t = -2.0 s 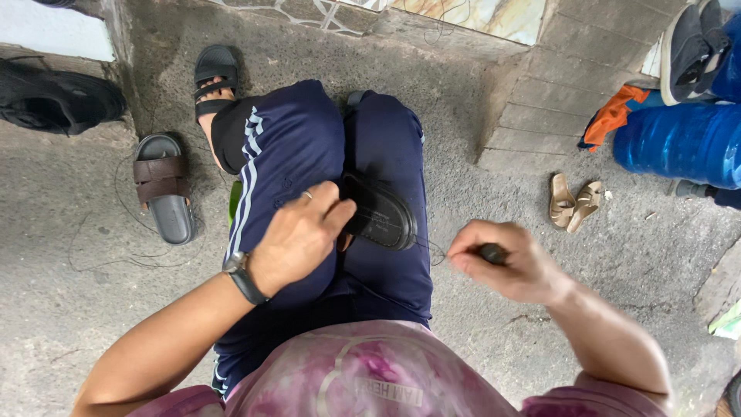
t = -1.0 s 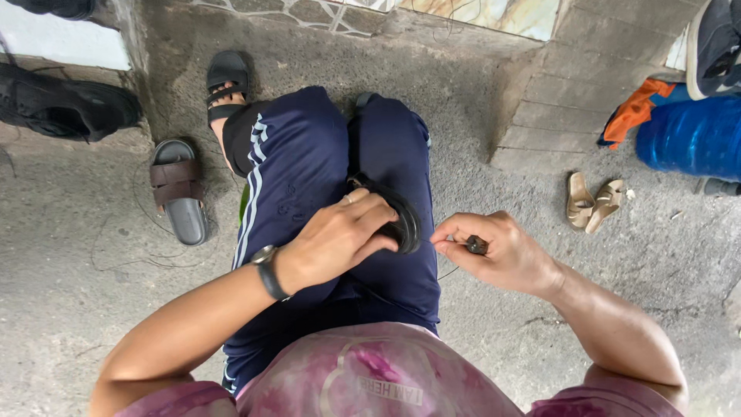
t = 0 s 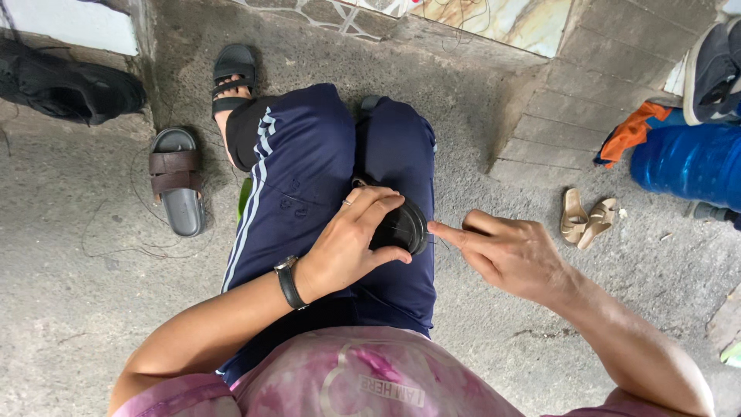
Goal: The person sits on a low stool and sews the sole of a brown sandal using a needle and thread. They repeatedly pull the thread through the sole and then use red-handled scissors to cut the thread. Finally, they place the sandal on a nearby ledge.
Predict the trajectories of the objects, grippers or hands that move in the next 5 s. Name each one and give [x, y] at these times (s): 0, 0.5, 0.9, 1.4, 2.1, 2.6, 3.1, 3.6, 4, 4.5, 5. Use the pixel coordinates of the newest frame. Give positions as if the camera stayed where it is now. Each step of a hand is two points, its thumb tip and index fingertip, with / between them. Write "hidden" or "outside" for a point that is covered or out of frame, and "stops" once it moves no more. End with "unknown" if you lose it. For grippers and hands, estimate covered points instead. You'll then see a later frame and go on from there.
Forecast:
wooden-handled sewing awl: hidden hidden hidden [464, 226] hidden hidden [472, 274] [463, 244] [459, 254] [616, 224] [474, 245]
left hand: [407, 258]/[403, 200] [418, 250]/[409, 203] [421, 247]/[413, 202] [416, 235]/[416, 211] [412, 242]/[413, 215] [406, 225]/[417, 217] [372, 241]/[410, 224] [370, 236]/[406, 221] [374, 240]/[392, 230] [243, 171]/[258, 151] [389, 239]/[389, 235]
right hand: [463, 239]/[430, 227] [453, 251]/[432, 227] [440, 244]/[430, 225] [457, 234]/[454, 213] [450, 243]/[441, 225] [520, 235]/[475, 222] [455, 281]/[447, 279] [458, 237]/[448, 238] [434, 250]/[431, 243] [568, 226]/[596, 190] [438, 246]/[433, 242]

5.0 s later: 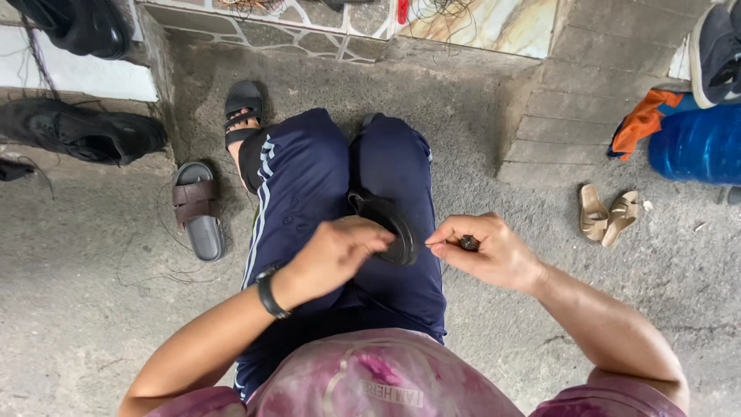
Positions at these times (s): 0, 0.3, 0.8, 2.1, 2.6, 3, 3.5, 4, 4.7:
brown sandal with black sole: [384, 225] [385, 224] [385, 226] [391, 222] [389, 215] [382, 215] [358, 222] [365, 232] [373, 242]
wooden-handled sewing awl: [467, 243] [459, 239] [429, 236] hidden hidden [475, 240] [428, 285] hidden hidden
left hand: [385, 243]/[386, 240] [399, 254]/[370, 238] [406, 271]/[387, 228] [428, 266]/[407, 231] [435, 262]/[415, 226] [439, 268]/[422, 224] [379, 297]/[369, 286] [371, 282]/[364, 267] [389, 296]/[380, 276]
right hand: [432, 247]/[427, 243] [432, 247]/[428, 237] [449, 240]/[423, 230] [455, 244]/[426, 232] [449, 242]/[438, 228] [468, 251]/[462, 233] [415, 294]/[421, 267] [399, 286]/[400, 273] [454, 324]/[424, 300]

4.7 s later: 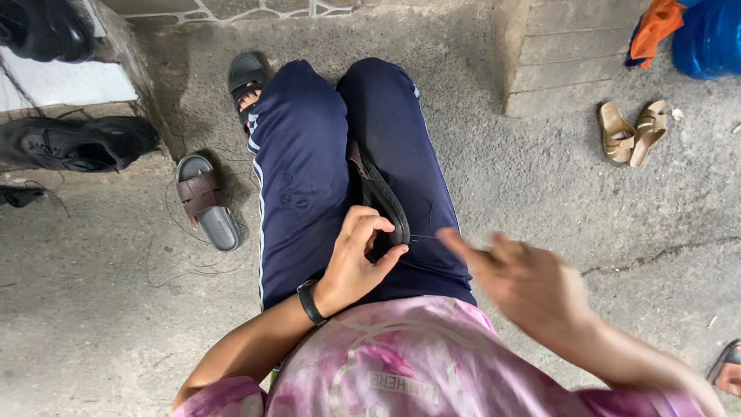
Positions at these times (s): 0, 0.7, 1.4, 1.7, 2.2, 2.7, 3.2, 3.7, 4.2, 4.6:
wooden-handled sewing awl: hidden [429, 252] [434, 252] [435, 254] [441, 261] [443, 240] [462, 242] [458, 226] [415, 225] hidden
left hand: [404, 246]/[391, 227] [395, 254]/[403, 243] [391, 248]/[392, 251] [402, 261]/[406, 252] [400, 287]/[407, 290] [377, 243]/[357, 261] [317, 243]/[343, 239] [363, 242]/[325, 237] [387, 253]/[369, 212] [395, 250]/[378, 212]
right hand: [475, 261]/[439, 242] [401, 257]/[402, 243] [413, 244]/[410, 244] [416, 247]/[414, 246] [415, 270]/[405, 264] [404, 244]/[395, 244] [422, 244]/[413, 239] [432, 223]/[422, 219] [428, 236]/[414, 217] [432, 234]/[403, 223]

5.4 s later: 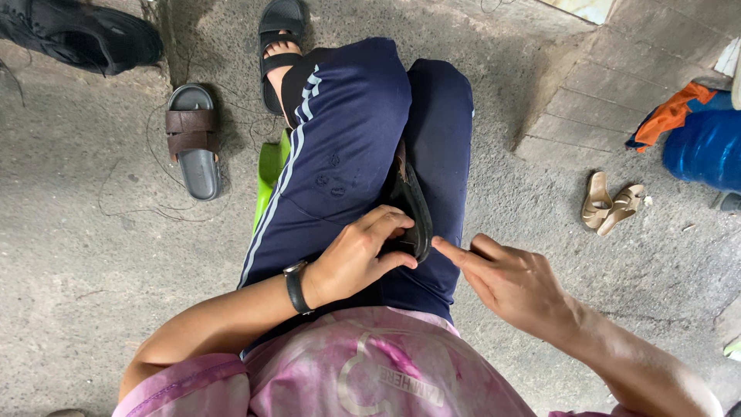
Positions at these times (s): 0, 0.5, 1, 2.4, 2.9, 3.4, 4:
brown sandal with black sole: [411, 203] [421, 197] [418, 197] [414, 192] [409, 179] [421, 241] [415, 214]
wooden-handled sewing awl: hidden hidden hidden hidden hidden [477, 281] [429, 281]
left hand: [417, 263]/[413, 223] [434, 262]/[426, 222] [440, 260]/[426, 217] [412, 248]/[417, 228] [422, 237]/[430, 212] [426, 313]/[442, 268] [417, 275]/[410, 278]
right hand: [465, 261]/[433, 241] [466, 253]/[445, 232] [450, 246]/[444, 223] unknown

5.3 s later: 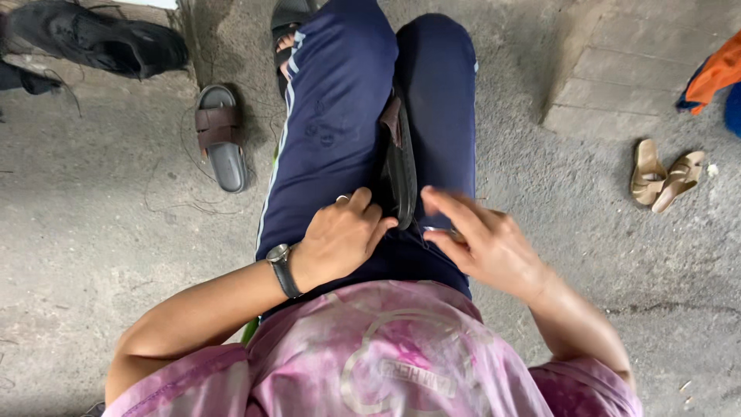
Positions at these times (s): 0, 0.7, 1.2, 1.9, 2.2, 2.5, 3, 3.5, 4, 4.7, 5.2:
brown sandal with black sole: [398, 160] [398, 160] [397, 158] [403, 117] [401, 97] [396, 101] [396, 134] [394, 158] [394, 158] [404, 125] [410, 124]
wooden-handled sewing awl: [449, 234] [464, 220] [458, 218] [547, 17] outside outside [591, 76] [454, 218] hidden hidden hidden
red-handled scissors: hidden hidden hidden outside outside outside [594, 57] [446, 220] [440, 224] [500, 229] [467, 205]
left hand: [393, 220]/[369, 224] [329, 187]/[375, 189] [397, 217]/[362, 204] [418, 227]/[429, 201] [433, 193]/[422, 196] [429, 203]/[437, 186] [404, 220]/[401, 219] [401, 191]/[403, 192] [378, 169]/[382, 177] [437, 192]/[436, 199] [446, 188]/[447, 199]
right hand: [426, 226]/[423, 186] [431, 220]/[423, 214] [427, 219]/[419, 213] [520, 9]/[524, 9] outside outside [567, 68]/[576, 57] [414, 209]/[425, 184] [417, 206]/[422, 191] [485, 213]/[497, 193] [478, 194]/[486, 180]

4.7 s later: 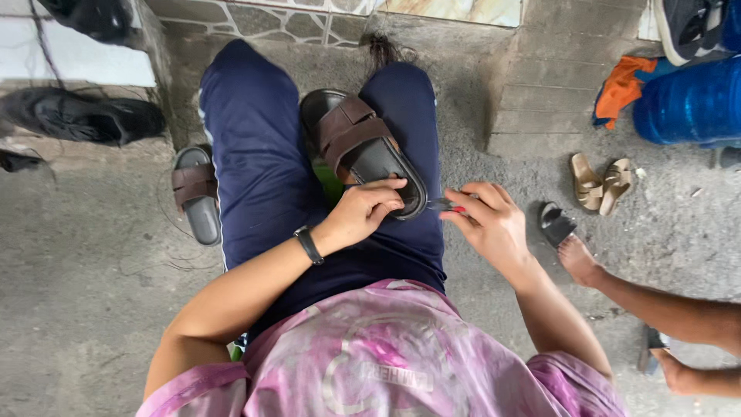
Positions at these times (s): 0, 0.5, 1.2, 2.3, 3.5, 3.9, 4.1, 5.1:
brown sandal with black sole: [364, 151] [369, 150] [374, 149] [431, 71] [395, 78] [399, 81] [400, 81] [387, 78]
red-handled scissors: [449, 207] [421, 195] [441, 179] [461, 199] [428, 193] stops
left hand: [399, 201]/[400, 208] [407, 197]/[409, 208] [381, 186]/[393, 194] [393, 193]/[395, 153] [377, 190]/[373, 143] [370, 198]/[376, 156] [371, 198]/[375, 160] [368, 187]/[363, 144]
right hand: [443, 212]/[448, 193] [435, 198]/[438, 185] [415, 189]/[427, 190] [408, 188]/[420, 173] [409, 188]/[405, 167] [408, 184]/[401, 165] [406, 183]/[398, 163] [405, 184]/[396, 170]

